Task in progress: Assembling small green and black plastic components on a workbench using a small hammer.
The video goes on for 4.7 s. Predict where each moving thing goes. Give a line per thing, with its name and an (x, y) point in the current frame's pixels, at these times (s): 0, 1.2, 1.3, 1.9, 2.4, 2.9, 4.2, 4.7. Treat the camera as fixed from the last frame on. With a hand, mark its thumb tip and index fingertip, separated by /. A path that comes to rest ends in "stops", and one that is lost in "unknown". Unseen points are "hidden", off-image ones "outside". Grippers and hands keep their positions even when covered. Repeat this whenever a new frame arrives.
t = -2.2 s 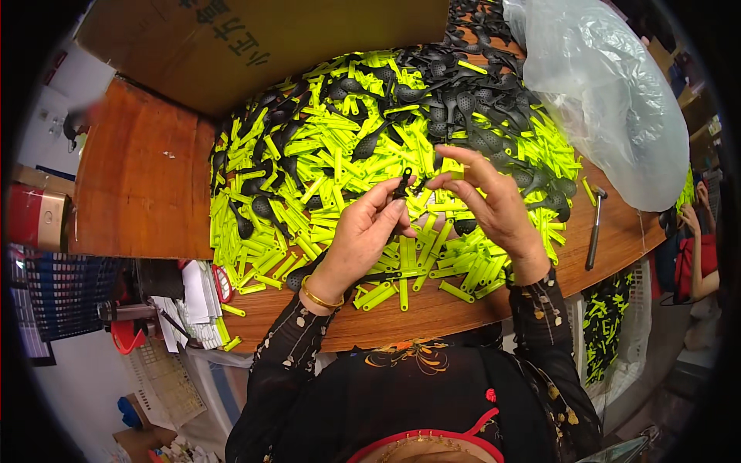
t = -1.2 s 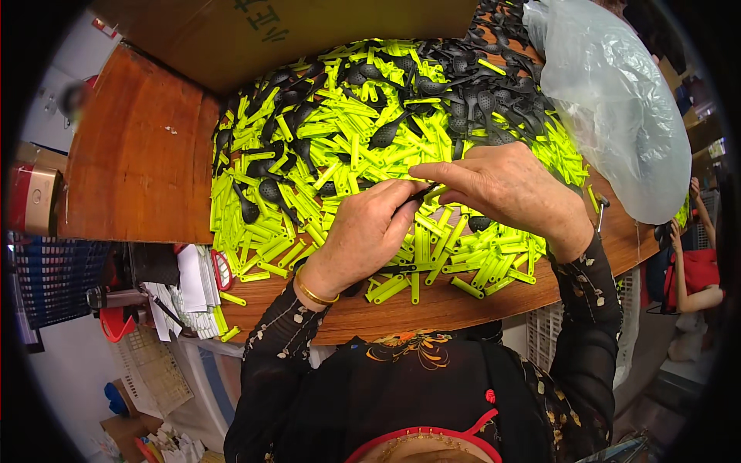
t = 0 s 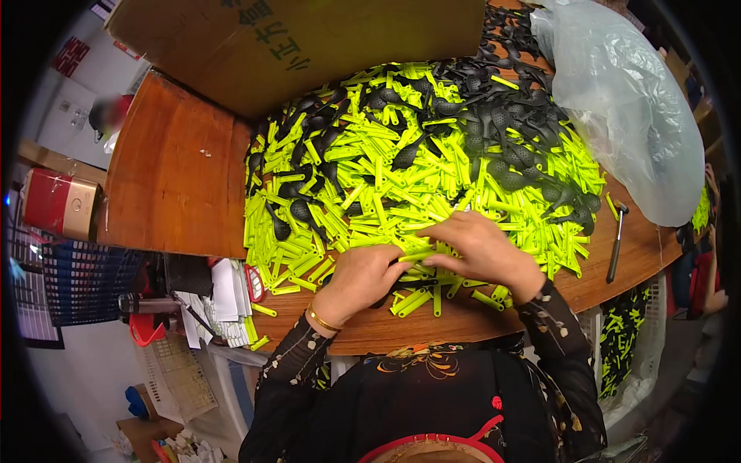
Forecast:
black slotted plastic spoon: hidden (459, 225) (461, 227) (468, 231) (459, 239) (450, 271) stops
green plastic handle strip: hidden (491, 228) (495, 230) (485, 229) (464, 233) hidden hidden hidden
left hand: (409, 265)/(400, 256) (455, 234)/(462, 219) (455, 237)/(463, 220) (468, 247)/(470, 230) (463, 250)/(453, 245) (418, 175)/(413, 167) (471, 241)/(481, 218) (469, 240)/(478, 222)
right hand: (432, 253)/(434, 235) (504, 234)/(500, 220) (502, 235)/(503, 222) (489, 237)/(504, 226) (474, 246)/(473, 237) (510, 247)/(513, 235) (509, 228)/(508, 217) (507, 233)/(505, 223)

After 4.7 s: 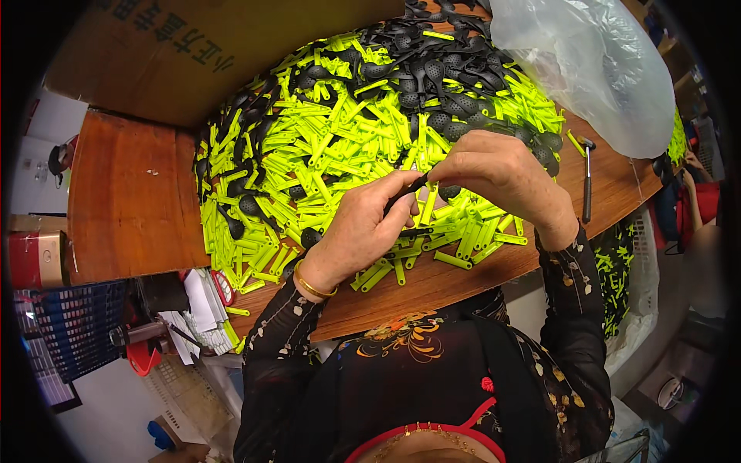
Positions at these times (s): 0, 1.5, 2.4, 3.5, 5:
black perforated plastic spoon: (405, 192) (378, 222) stops
black slotted plastic utensil: hidden (258, 123) (327, 146) (415, 193) (405, 206)
green plastic handle strip: hidden hidden (491, 186) (445, 189) (424, 206)
left hand: (408, 199)/(417, 178) (270, 134)/(258, 134) (331, 144)/(337, 140) (420, 211)/(428, 199) (408, 208)/(412, 199)
right hand: (447, 184)/(441, 173) (511, 194)/(510, 185) (480, 190)/(475, 179) (449, 195)/(438, 188) (432, 213)/(433, 201)

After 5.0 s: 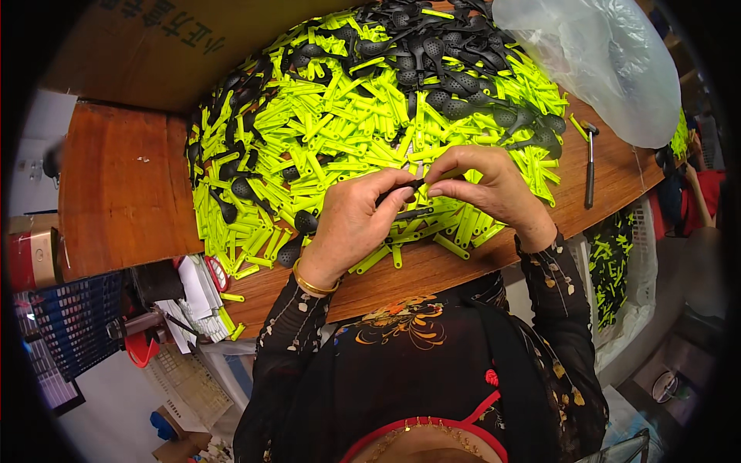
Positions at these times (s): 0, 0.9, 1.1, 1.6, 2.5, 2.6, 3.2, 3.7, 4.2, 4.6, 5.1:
black perforated plastic spoon: (410, 214) hidden hidden hidden hidden hidden (390, 217) (410, 225) (378, 188) (361, 211) (337, 209)
black slotted plastic utensil: (403, 188) (410, 197) (402, 203) hidden hidden hidden hidden (395, 197) stops
green plastic handle strip: (423, 188) (419, 194) (413, 201) (407, 199) hidden hidden hidden hidden hidden hidden hidden
left hand: (406, 189)/(411, 180) (409, 202)/(409, 193) (417, 214)/(409, 206) (413, 205)/(398, 207) (413, 211)/(395, 203) (413, 212)/(396, 203) (402, 224)/(395, 214) (391, 232)/(397, 228) (376, 204)/(380, 181) (367, 219)/(372, 199) (347, 216)/(344, 201)
right hand: (431, 195)/(433, 183) (426, 196)/(422, 186) (425, 205)/(422, 194) (416, 203)/(412, 193) (408, 207)/(418, 200) (409, 207)/(415, 197) (426, 213)/(404, 193) (431, 232)/(435, 223) (457, 124)/(458, 113) (481, 119)/(480, 107) (420, 119)/(415, 102)

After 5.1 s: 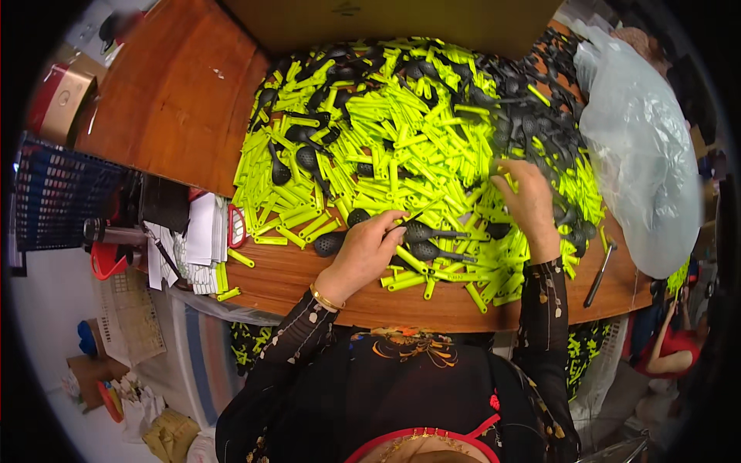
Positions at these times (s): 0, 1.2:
black perforated plastic spoon: (397, 225) (372, 212)
green plastic handle strip: (499, 172) (386, 193)
left hand: (401, 234)/(403, 219) (384, 211)/(383, 194)
right hand: (495, 180)/(498, 164) (401, 189)/(389, 181)

